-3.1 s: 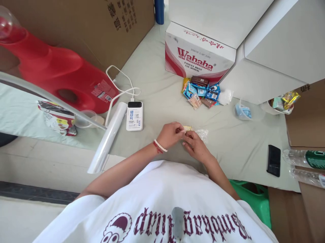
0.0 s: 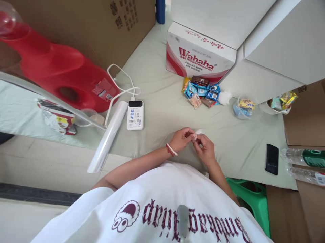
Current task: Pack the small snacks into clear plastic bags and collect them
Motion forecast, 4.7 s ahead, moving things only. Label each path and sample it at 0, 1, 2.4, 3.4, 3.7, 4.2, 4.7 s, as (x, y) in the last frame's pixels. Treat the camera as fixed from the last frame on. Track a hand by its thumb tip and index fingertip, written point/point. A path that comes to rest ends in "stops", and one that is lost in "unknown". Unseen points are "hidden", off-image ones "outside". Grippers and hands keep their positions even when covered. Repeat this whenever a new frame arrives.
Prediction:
clear plastic wrap bag: (197, 134) (196, 137) (185, 133) (186, 133) (191, 136) (188, 136) (187, 132)
left hand: (197, 134)/(194, 136) (191, 140)/(188, 140) (174, 128)/(169, 129) (190, 133)/(186, 136) (193, 138)/(189, 141) (192, 136)/(187, 140) (189, 146)/(183, 141)
right hand: (193, 141)/(193, 139) (197, 137)/(199, 140) (195, 138)/(196, 137) (193, 146)/(190, 143) (194, 141)/(191, 139) (190, 139)/(190, 141) (196, 134)/(195, 136)

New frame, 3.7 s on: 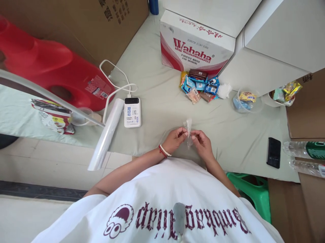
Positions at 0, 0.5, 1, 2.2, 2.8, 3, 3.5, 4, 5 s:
clear plastic wrap bag: (188, 132) (186, 132) (185, 128) (188, 130) (188, 128) (191, 127) (187, 127) (181, 130) (181, 134)
left hand: (191, 133)/(187, 137) (189, 132)/(185, 136) (187, 142)/(181, 137) (186, 139)/(181, 134) (186, 135)/(182, 138) (180, 129)/(180, 134) (183, 139)/(182, 141) (183, 129)/(182, 129) (175, 127)/(171, 121)
right hand: (192, 137)/(189, 135) (188, 135)/(188, 138) (193, 129)/(194, 132) (187, 137)/(187, 139) (189, 137)/(188, 138) (190, 140)/(186, 138) (190, 134)/(188, 135) (184, 134)/(184, 137) (192, 130)/(191, 131)

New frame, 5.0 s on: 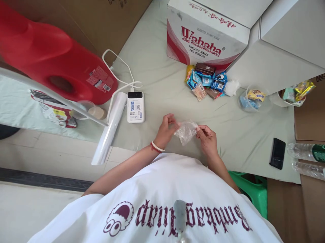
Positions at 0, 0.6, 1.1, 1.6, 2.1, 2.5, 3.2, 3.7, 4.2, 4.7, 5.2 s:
clear plastic wrap bag: (186, 132) (187, 133) (180, 131) (187, 126) (194, 127) (194, 127) (195, 123) (187, 123) (188, 126) (190, 128) (192, 123)
left hand: (180, 124)/(175, 118) (183, 127)/(184, 128) (168, 111)/(166, 118) (186, 121)/(177, 118) (183, 117)/(180, 123) (185, 113)/(179, 125) (190, 121)/(189, 129) (187, 121)/(188, 130) (189, 128)/(186, 131) (181, 122)/(180, 125) (185, 121)/(182, 125)
right hand: (198, 128)/(196, 129) (193, 126)/(191, 127) (204, 135)/(205, 137) (195, 122)/(195, 123) (204, 124)/(205, 125) (207, 121)/(206, 125) (201, 126)/(200, 125) (192, 126)/(192, 126) (190, 126)/(189, 128) (200, 124)/(200, 128) (193, 127)/(194, 133)

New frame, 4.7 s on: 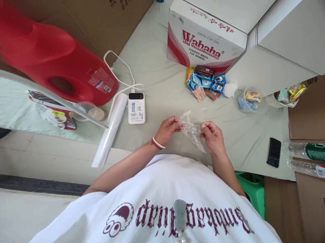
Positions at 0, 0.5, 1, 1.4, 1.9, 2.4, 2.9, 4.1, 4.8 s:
clear plastic wrap bag: (192, 128) (198, 125) (199, 134) (196, 125) (197, 124) (196, 127) (193, 123) (196, 127) (193, 129)
left hand: (183, 123)/(181, 126) (186, 122)/(183, 126) (189, 121)/(185, 130) (177, 116)/(175, 124) (182, 117)/(179, 126) (180, 117)/(177, 125) (186, 121)/(183, 128) (170, 120)/(170, 128) (170, 136)/(181, 119)
right hand: (202, 125)/(202, 129) (194, 128)/(196, 133) (199, 130)/(200, 131) (214, 127)/(215, 129) (215, 121)/(199, 130) (201, 126)/(202, 128) (199, 129)/(197, 131) (218, 129)/(215, 135) (201, 117)/(201, 120)

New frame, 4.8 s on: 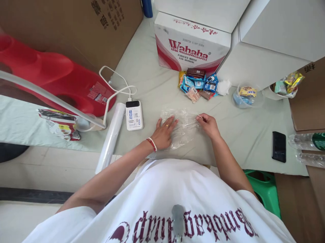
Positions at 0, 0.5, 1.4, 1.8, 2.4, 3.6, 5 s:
clear plastic wrap bag: (183, 128) (191, 130) (189, 128) (189, 128) (189, 128) (189, 128) (181, 126)
beige snack packet: (193, 95) (193, 95) (192, 95) (202, 92) (192, 131) hidden hidden
brown snack packet with red ends: (206, 95) (206, 95) (206, 95) (205, 95) (204, 95) (189, 133) (184, 129)
left hand: (168, 138)/(177, 121) (178, 131)/(176, 118) (179, 139)/(175, 119) (180, 140)/(182, 123) (171, 147)/(171, 127) unknown
right hand: (196, 117)/(197, 120) (215, 124)/(216, 130) (197, 98)/(201, 95) (196, 99)/(202, 88) (202, 105)/(202, 98) (194, 138)/(187, 127) (199, 127)/(200, 129)

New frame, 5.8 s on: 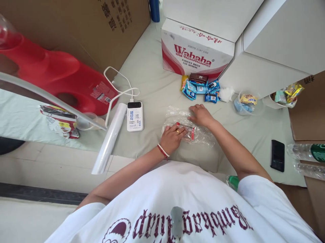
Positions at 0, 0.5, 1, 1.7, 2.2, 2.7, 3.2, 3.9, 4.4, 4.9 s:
clear plastic wrap bag: (188, 127) (181, 129) (185, 133) (188, 135) (195, 136) (195, 138) (179, 131) (182, 138) (263, 108) (253, 105)
beige snack packet: hidden hidden hidden hidden hidden hidden hidden (186, 138) (262, 109) (253, 106)
brown snack packet with red ends: (186, 131) (185, 133) (183, 133) (186, 135) (187, 133) (188, 133) (181, 130) (182, 131) (256, 108) (249, 105)
right hand: (191, 116)/(191, 110) (189, 131)/(184, 130) (191, 140)/(180, 136) (190, 142)/(180, 138) (213, 146)/(208, 143) (204, 134)/(206, 135) (179, 133)/(176, 129) (193, 131)/(189, 126) (272, 107)/(269, 105) (265, 100)/(265, 101)

